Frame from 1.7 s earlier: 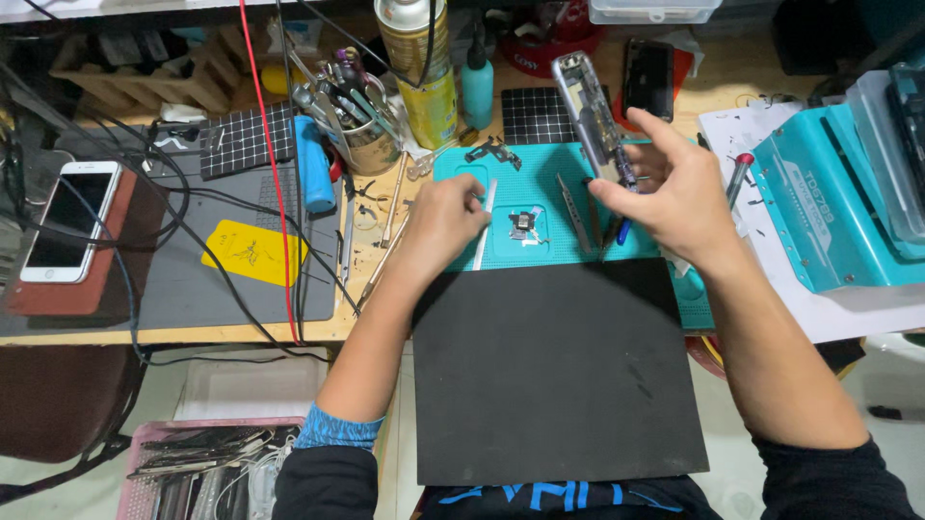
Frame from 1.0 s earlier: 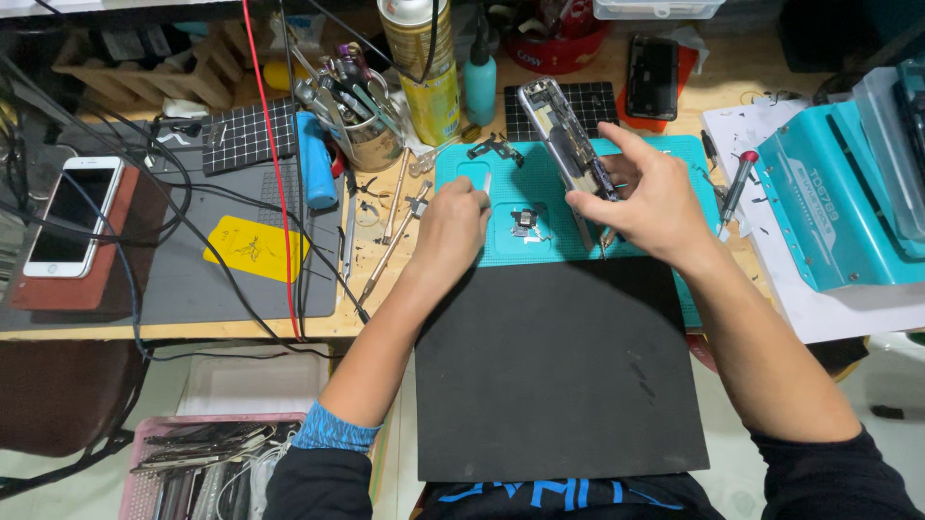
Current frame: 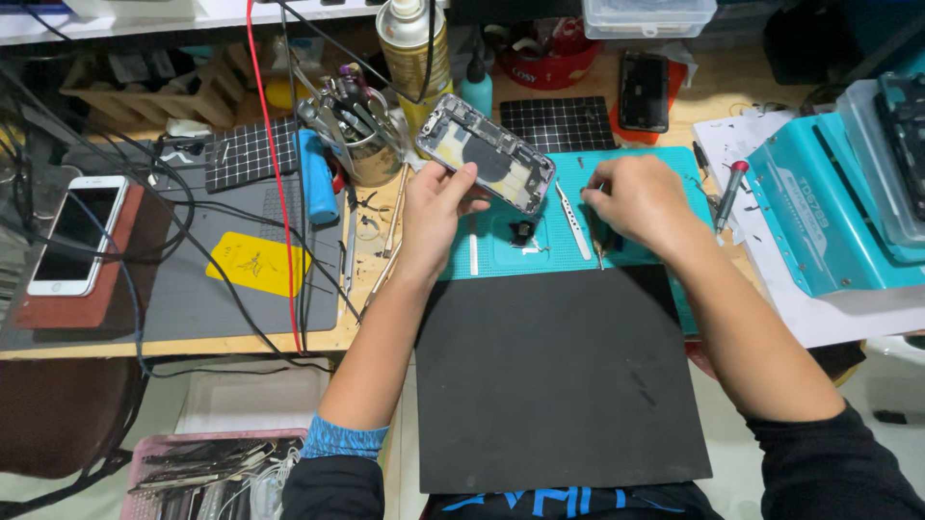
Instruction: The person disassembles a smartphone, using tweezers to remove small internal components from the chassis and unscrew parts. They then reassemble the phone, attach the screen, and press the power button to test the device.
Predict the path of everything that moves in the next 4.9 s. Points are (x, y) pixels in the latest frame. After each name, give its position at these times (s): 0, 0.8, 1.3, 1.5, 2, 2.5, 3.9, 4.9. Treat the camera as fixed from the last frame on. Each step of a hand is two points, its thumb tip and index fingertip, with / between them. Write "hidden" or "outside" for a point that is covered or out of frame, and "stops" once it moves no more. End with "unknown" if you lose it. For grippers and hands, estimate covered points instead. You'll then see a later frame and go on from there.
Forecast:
opened smartphone chassis: (486, 155) (516, 160) (511, 159) (508, 159) (487, 176) (455, 173) (450, 166) (451, 166)
blue-capped precision screwdriver: hidden (600, 184) (580, 187) (581, 179) (607, 160) (587, 146) (555, 174) (545, 199)
left hand: (470, 166)/(481, 162) (505, 170)/(511, 168) (499, 168)/(507, 167) (495, 167)/(502, 169) (475, 181)/(483, 180) (449, 191)/(454, 184) (443, 182)/(451, 176) (445, 181)/(452, 176)
right hand: (585, 197)/(597, 191) (603, 174)/(616, 163) (580, 193)/(600, 176) (580, 196)/(590, 173) (606, 159)/(608, 157) (588, 137)/(583, 136) (554, 161)/(560, 172) (537, 218)/(542, 202)

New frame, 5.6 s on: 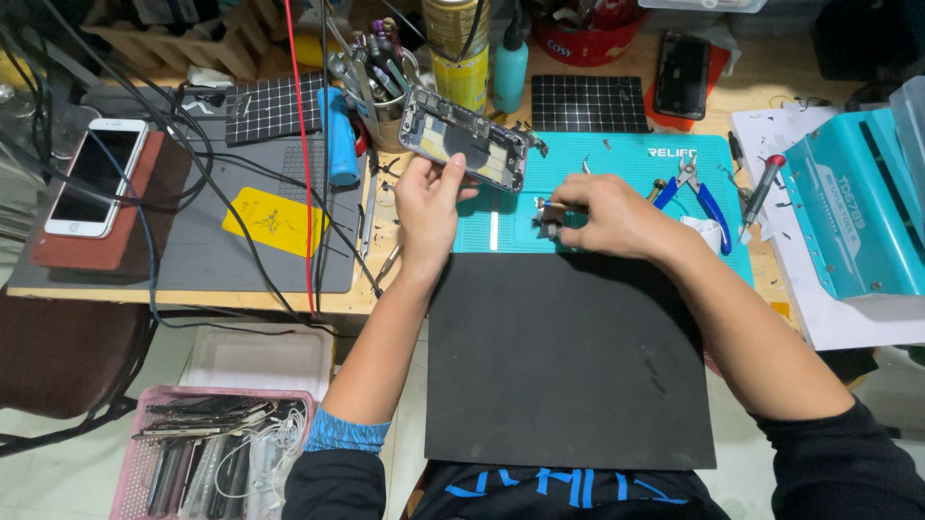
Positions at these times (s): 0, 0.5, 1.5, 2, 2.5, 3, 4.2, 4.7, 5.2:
opened smartphone chassis: (464, 140) (473, 140) (571, 146) (564, 143) (557, 133) (560, 124) (505, 127) (503, 121) (512, 123)
blue-capped precision screwdriver: (555, 207) (559, 200) (692, 175) (658, 187) (653, 176) (697, 172) (708, 180) stops
silver tweezers: hidden hidden hidden (673, 154) (648, 161) (704, 176) (735, 180) stops
blue-handled cutting pliers: (689, 189) (689, 189) (689, 189) (738, 167) (768, 216) (812, 214) (741, 187) stops
left hand: (459, 157)/(463, 153) (469, 156)/(474, 150) (572, 157)/(582, 158) (564, 155)/(576, 156) (555, 144)/(564, 144) (559, 136)/(571, 135) (506, 151)/(508, 140) (504, 145)/(506, 134) (512, 144)/(520, 141)
right hand: (562, 238)/(556, 212) (555, 227)/(558, 202) (658, 193)/(682, 201) (605, 212)/(664, 196) (634, 205)/(665, 177) (692, 193)/(714, 173) (608, 154)/(612, 149) (596, 174)/(609, 173) (567, 229)/(558, 216)

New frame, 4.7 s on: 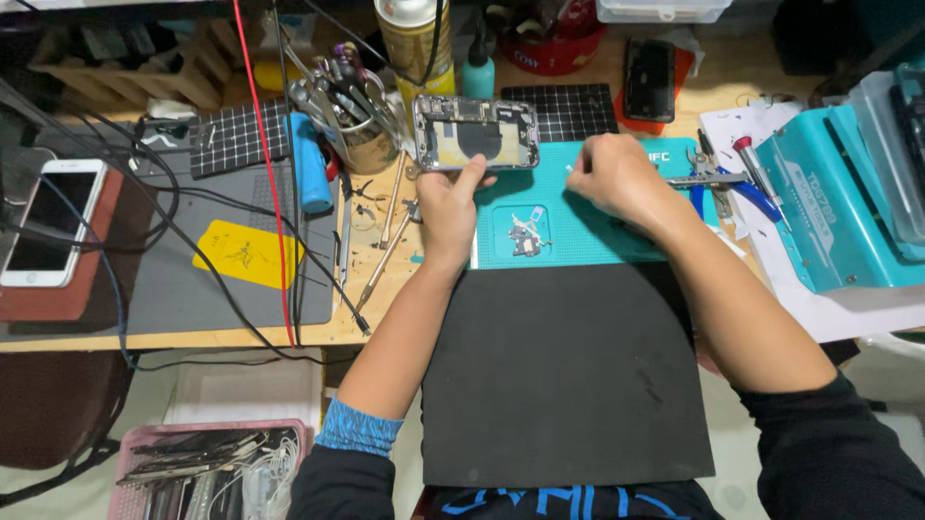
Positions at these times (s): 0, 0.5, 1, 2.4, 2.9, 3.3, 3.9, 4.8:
opened smartphone chassis: (476, 133) (485, 135) (517, 145) (515, 178) (533, 169) (532, 182) (531, 186) (530, 191)
left hand: (479, 157)/(480, 146) (487, 156)/(495, 152) (517, 170)/(524, 157) (530, 177)/(522, 158) (538, 158)/(538, 139) (539, 165)/(540, 152) stops
right hand: (573, 178)/(586, 176) (547, 237)/(538, 224) (547, 198)/(547, 94) (544, 165)/(542, 162) (554, 154)/(553, 154) (551, 165)/(547, 165) (552, 167)/(552, 166) (554, 172)/(551, 166)

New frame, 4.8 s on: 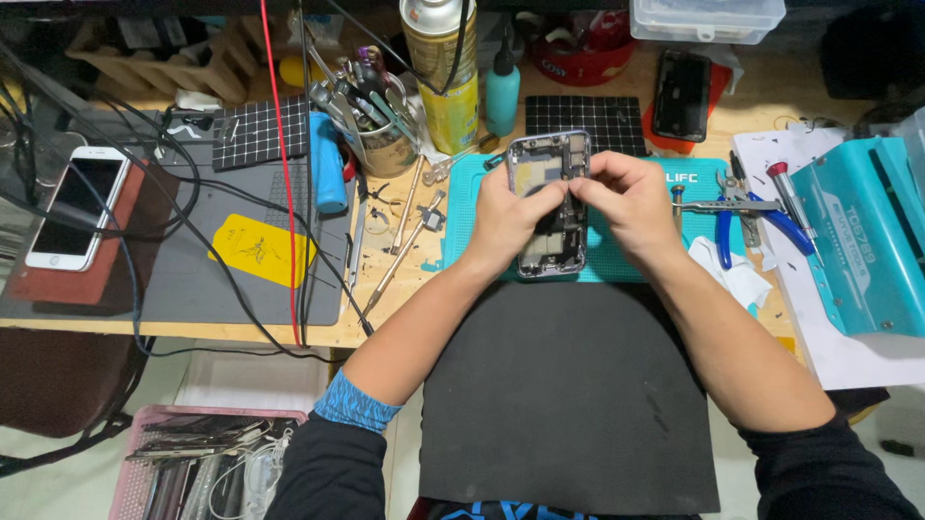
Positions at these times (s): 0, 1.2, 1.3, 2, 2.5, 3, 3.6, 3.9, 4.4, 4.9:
opened smartphone chassis: (549, 204) (549, 201) (550, 202) (548, 174) (549, 183) (548, 166) (544, 183) (540, 178) (546, 155) (547, 161)
left hand: (560, 182)/(559, 165) (564, 186)/(558, 165) (565, 191)/(559, 167) (556, 170)/(555, 155) (557, 173)/(553, 163) (537, 158)/(544, 151) (549, 169)/(550, 157) (544, 169)/(543, 158) (554, 180)/(538, 122) (558, 185)/(535, 125)
right hand: (576, 185)/(573, 178) (581, 183)/(578, 173) (577, 184)/(576, 176) (583, 176)/(575, 168) (580, 170)/(575, 176) (584, 165)/(578, 165) (573, 175)/(569, 174) (565, 179)/(564, 154) (561, 204)/(556, 155) (554, 210)/(551, 148)

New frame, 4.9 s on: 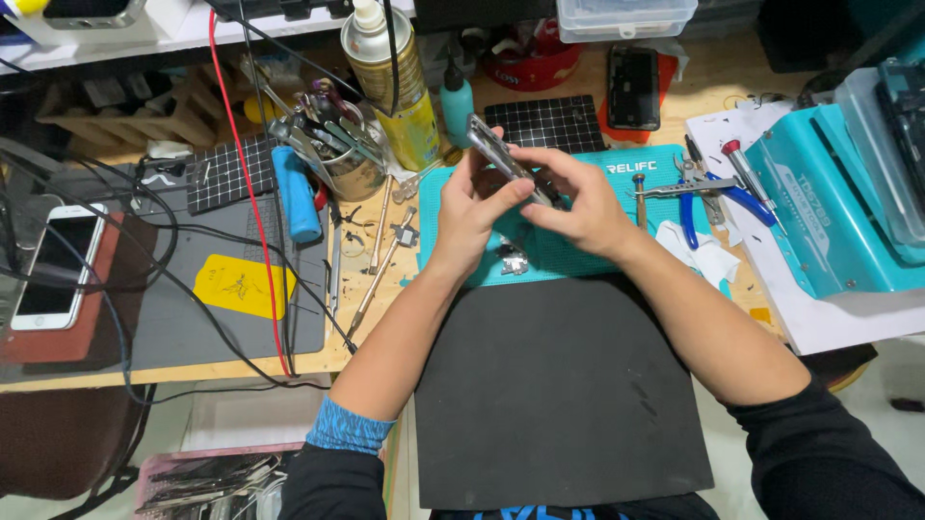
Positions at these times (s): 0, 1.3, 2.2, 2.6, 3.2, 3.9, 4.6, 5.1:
opened smartphone chassis: (513, 165) (519, 145) (508, 188) (507, 188) (533, 110) (567, 189) (532, 173) (515, 190)
left hand: (526, 187)/(498, 132) (509, 164)/(511, 139) (538, 182)/(501, 117) (534, 183)/(497, 120) (528, 125)/(529, 89) (481, 186)/(509, 150) (496, 166)/(493, 114) (482, 177)/(485, 129)
right hand: (526, 211)/(515, 151) (516, 204)/(565, 103) (558, 167)/(557, 176) (553, 172)/(549, 179) (540, 170)/(554, 91) (610, 218)/(586, 140) (590, 196)/(589, 76) (586, 204)/(609, 71)

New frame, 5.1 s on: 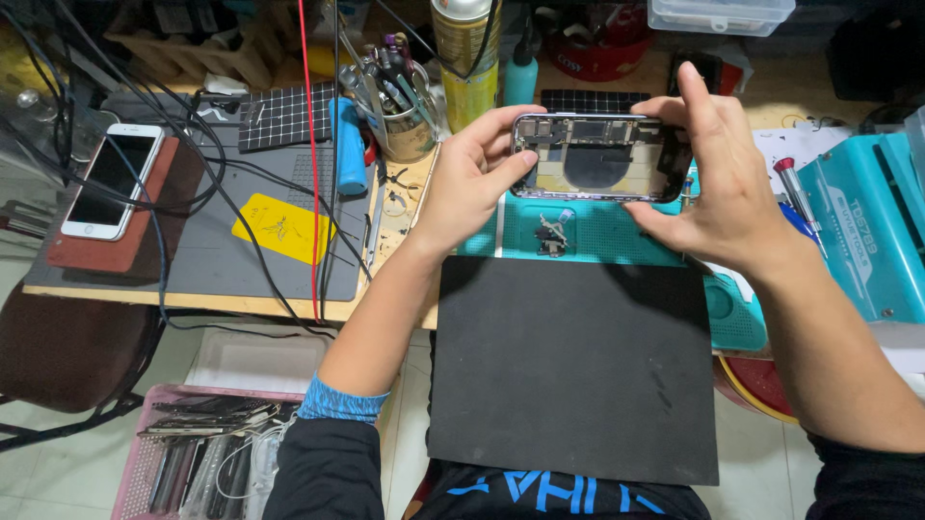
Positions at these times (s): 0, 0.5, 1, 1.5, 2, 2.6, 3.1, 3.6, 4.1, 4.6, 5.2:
opened smartphone chassis: (600, 157) (606, 158) (629, 169) (583, 170) (597, 174) stops
black flex cable assembly: hidden hidden (526, 166) (503, 148) (550, 138) (564, 155) (562, 158) (559, 171) (559, 174) (563, 147) (645, 141)
left hand: (532, 159)/(543, 111) (538, 161)/(546, 109) (514, 173)/(535, 146) (501, 147)/(505, 132) (535, 121)/(539, 95) (565, 163)/(564, 148) (558, 163)/(559, 149) (574, 190)/(566, 163) (575, 195)/(570, 172) (565, 161)/(554, 143) (569, 194)/(570, 137)
right hand: (631, 200)/(687, 66) (632, 203)/(684, 74) (657, 212)/(673, 93) (608, 210)/(611, 110) (575, 162)/(570, 156) (594, 177)/(592, 177) (611, 173)/(598, 174) (602, 185)/(593, 191) (601, 189)/(592, 196) (618, 158)/(612, 151) (670, 119)/(664, 113)

